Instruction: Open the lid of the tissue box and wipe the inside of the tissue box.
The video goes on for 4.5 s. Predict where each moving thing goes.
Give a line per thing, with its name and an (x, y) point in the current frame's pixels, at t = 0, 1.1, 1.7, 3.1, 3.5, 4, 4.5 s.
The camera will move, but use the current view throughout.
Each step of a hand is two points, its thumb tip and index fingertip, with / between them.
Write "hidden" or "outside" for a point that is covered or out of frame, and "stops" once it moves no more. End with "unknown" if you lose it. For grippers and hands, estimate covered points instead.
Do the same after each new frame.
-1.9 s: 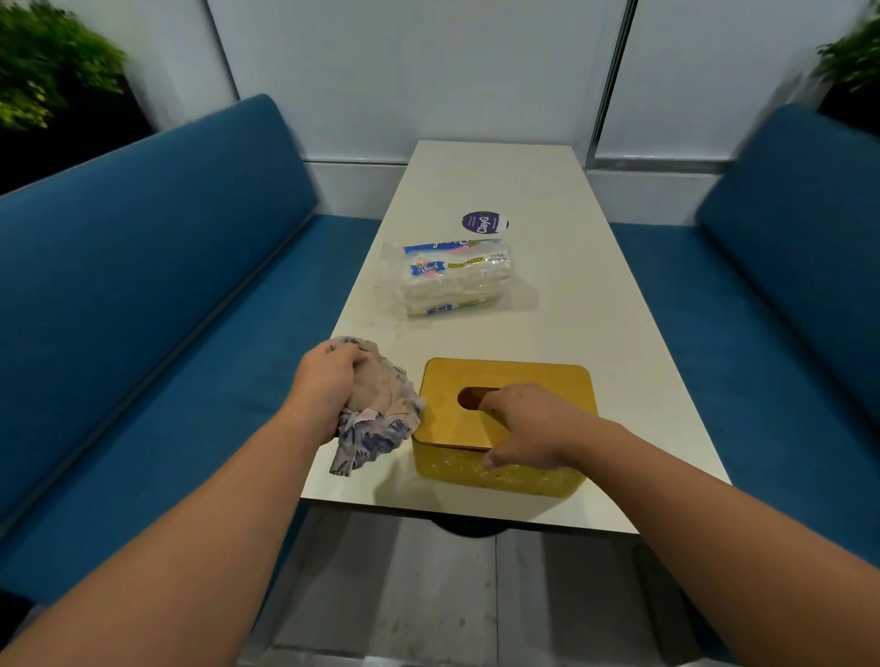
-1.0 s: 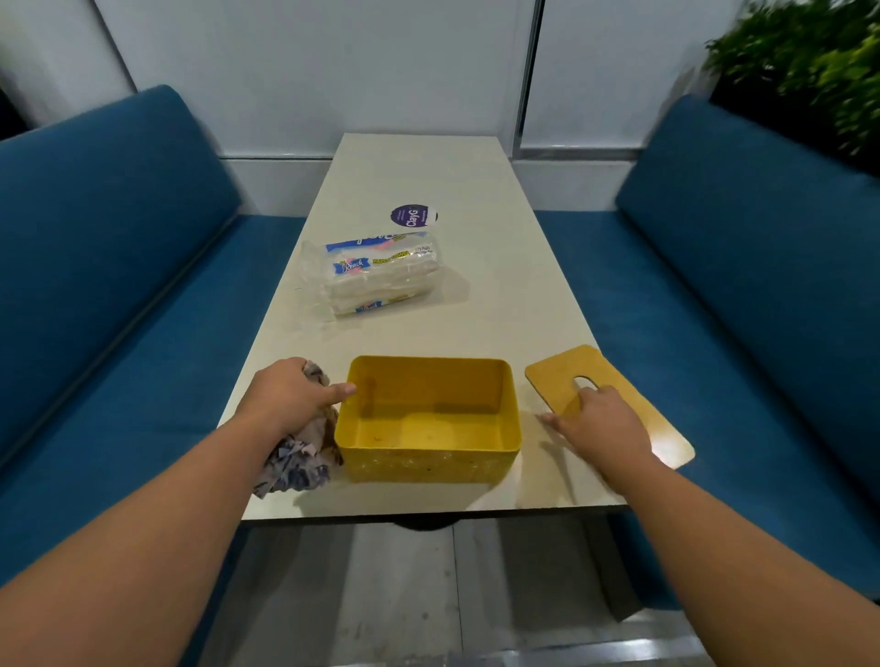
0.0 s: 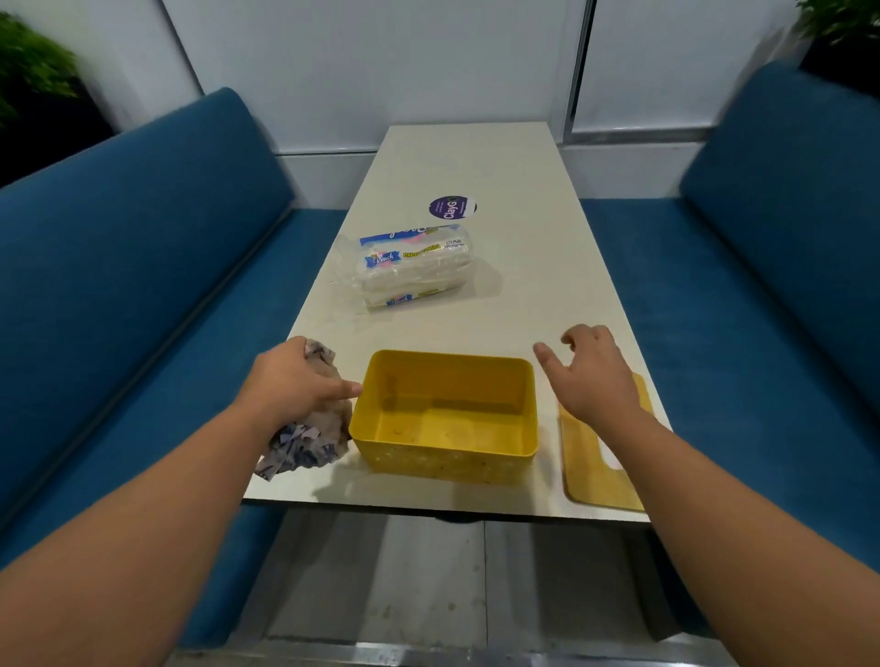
patterned rag: (308, 426) (304, 518) (380, 493) (408, 511) (405, 504) (385, 520) (370, 512)
left hand: (364, 383)/(320, 360) (281, 476)/(287, 471) (343, 449)/(348, 447) (357, 464)/(367, 477) (357, 452)/(366, 463) (341, 468)/(351, 475) (330, 457)/(338, 467)
right hand: (540, 341)/(565, 337) (370, 401)/(389, 423) (371, 434)/(407, 428) (370, 434)/(401, 429) (369, 435)/(397, 430) (439, 444)/(441, 445) (440, 372)/(442, 380)

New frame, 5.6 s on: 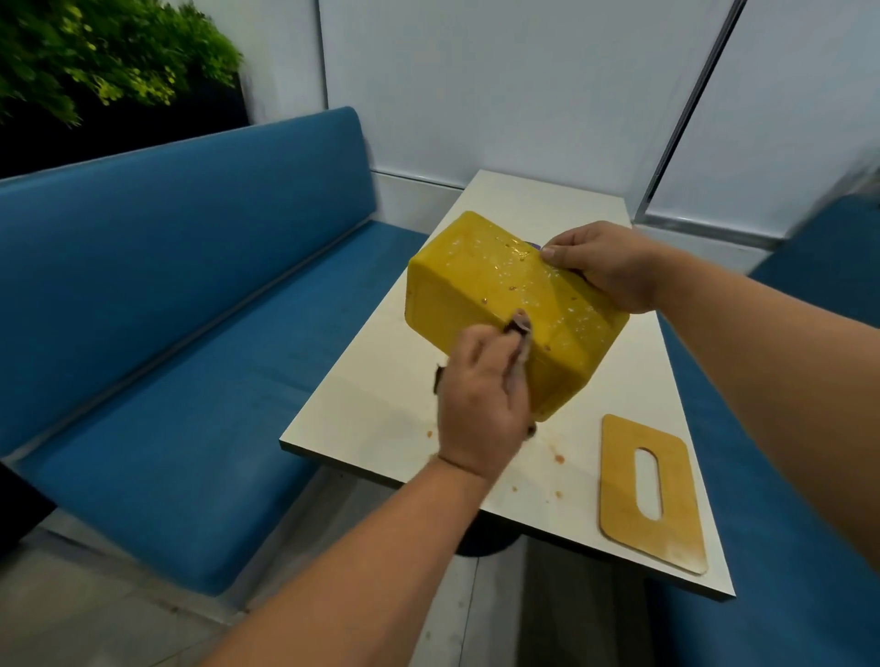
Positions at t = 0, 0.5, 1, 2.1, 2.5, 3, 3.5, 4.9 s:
yellow tissue box: (512, 311) (515, 315) (530, 343) (530, 343) (526, 350) (526, 384) (500, 429) (507, 424)
patterned rag: (517, 351) (528, 374) (431, 324) (430, 394) (465, 421) (413, 430) (375, 460) (452, 517)
left hand: (515, 351)/(515, 339) (527, 369)/(526, 364) (417, 311)/(419, 296) (495, 388)/(508, 365) (551, 430)/(563, 410) (407, 371)/(412, 357) (359, 395)/(362, 378) (415, 469)/(428, 477)
right hand: (540, 255)/(530, 266) (545, 267)/(536, 282) (555, 286)/(544, 300) (548, 287)/(541, 291) (546, 299)/(537, 300) (535, 335)/(529, 337) (515, 418)/(523, 430) (459, 421)/(473, 428)

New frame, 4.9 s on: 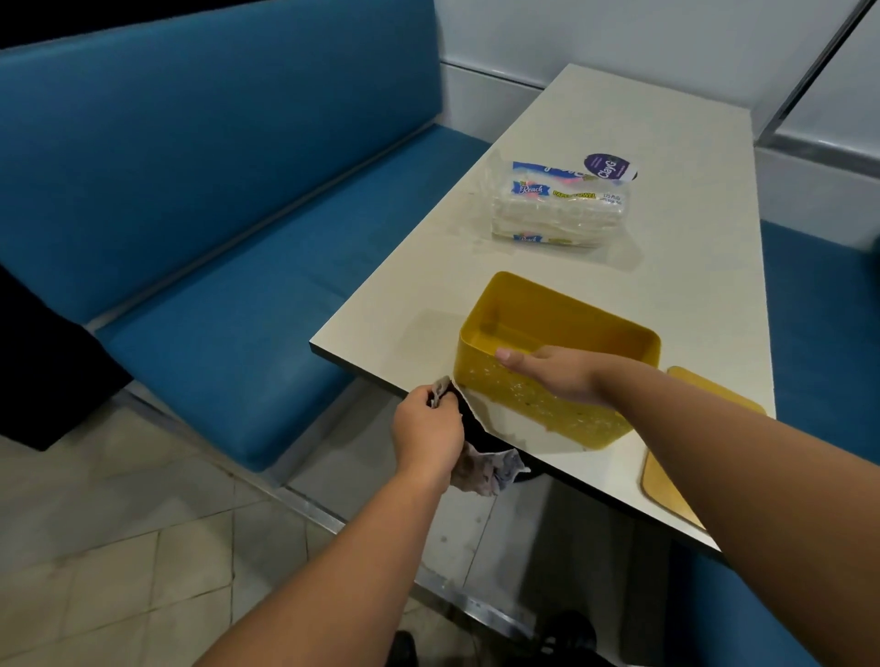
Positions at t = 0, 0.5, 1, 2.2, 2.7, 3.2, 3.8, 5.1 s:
patterned rag: (476, 447) (493, 440) (485, 443) (500, 413) (515, 425) (501, 429) (501, 441) (521, 443)
left hand: (444, 392)/(456, 402) (466, 382)/(472, 391) (462, 378)/(469, 385) (490, 369)/(489, 358) (503, 374)/(505, 368) (475, 369)/(480, 378) (483, 377)/(487, 386) (486, 400)/(493, 412)

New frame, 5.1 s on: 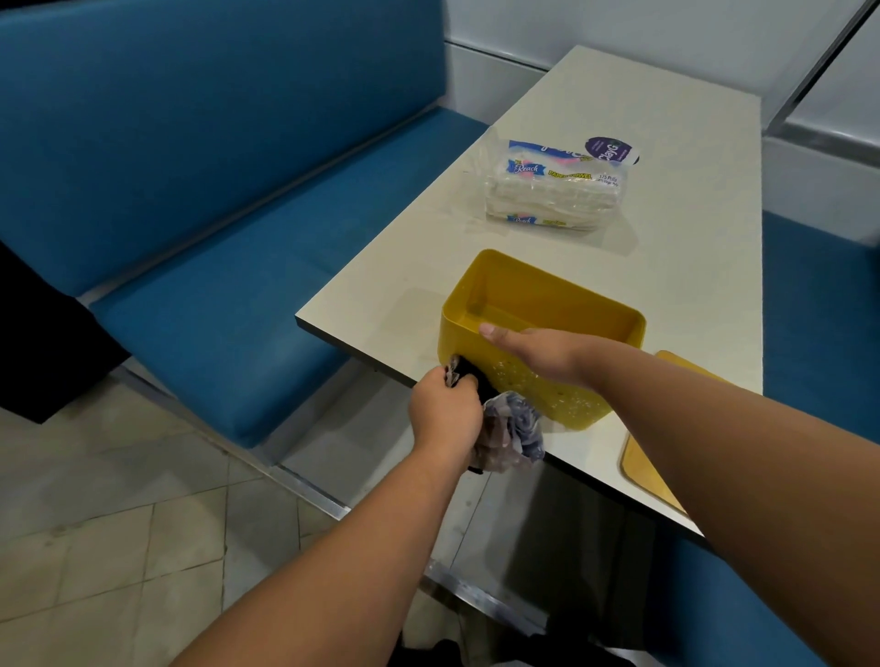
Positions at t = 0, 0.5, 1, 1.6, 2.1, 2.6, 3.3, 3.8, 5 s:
patterned rag: (500, 419) (502, 433) (525, 429) (541, 435) (543, 434) (566, 449) (522, 447) (537, 448) (542, 461)
left hand: (468, 376)/(474, 388) (476, 379)/(484, 386) (501, 367)/(512, 365) (521, 373)/(528, 357) (521, 374)/(531, 364) (548, 384)/(559, 375) (496, 388)/(504, 390) (509, 392)/(515, 389) (527, 404)/(531, 401)
right hand: (480, 323)/(497, 334) (499, 316)/(501, 345) (502, 332)/(518, 344) (495, 334)/(515, 348) (501, 337)/(520, 353) (502, 336)/(519, 361) (501, 335)/(524, 346) stops

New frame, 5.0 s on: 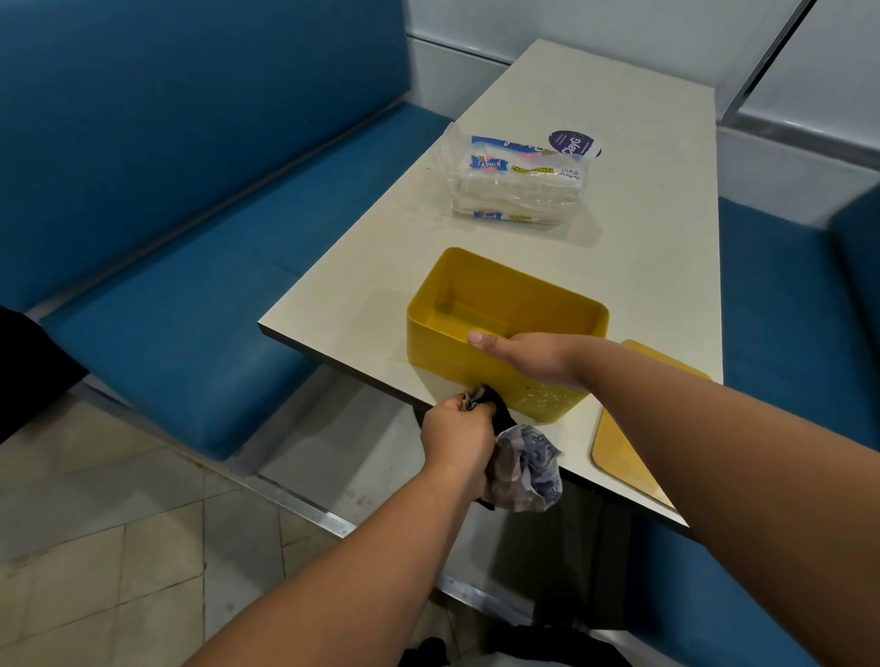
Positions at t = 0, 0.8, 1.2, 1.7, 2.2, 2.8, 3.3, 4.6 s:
patterned rag: (514, 457) (528, 452) (499, 433) (488, 426) (499, 475) (569, 463) (598, 475) (582, 436)
left hand: (497, 401)/(501, 397) (501, 385)/(507, 382) (469, 370)/(474, 368) (468, 360)/(469, 353) (471, 413)/(482, 412) (522, 418)/(521, 412) (550, 424)/(552, 417) (579, 428)/(565, 396)
right hand: (467, 333)/(495, 341) (467, 332)/(494, 342) (467, 331)/(495, 341) (466, 332)/(497, 341) (478, 346)/(495, 351) stops

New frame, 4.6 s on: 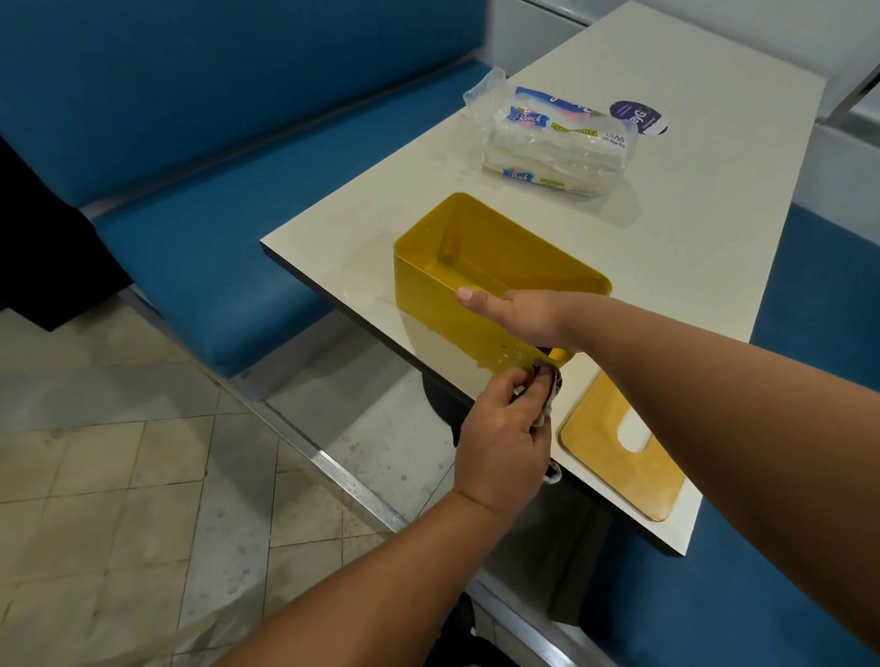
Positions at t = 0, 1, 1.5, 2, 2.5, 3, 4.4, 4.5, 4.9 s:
patterned rag: (545, 406) (520, 436) (532, 425) (529, 438) (551, 438) (429, 319) (421, 325) (404, 326) (356, 279)
left hand: (541, 394)/(539, 363) (487, 376)/(499, 372) (498, 362)/(516, 364) (499, 370)/(506, 365) (518, 373)/(534, 375) (404, 301)/(390, 269) (391, 292)/(386, 269) (368, 281)/(365, 251) (376, 201)/(389, 191)
right hand: (460, 288)/(491, 301) (458, 291)/(490, 302) (459, 292)/(492, 302) (456, 291)/(489, 303) (459, 291)/(492, 303) (459, 290)/(493, 300) (457, 286)/(490, 299) (454, 283)/(489, 297) (541, 248)/(558, 247)

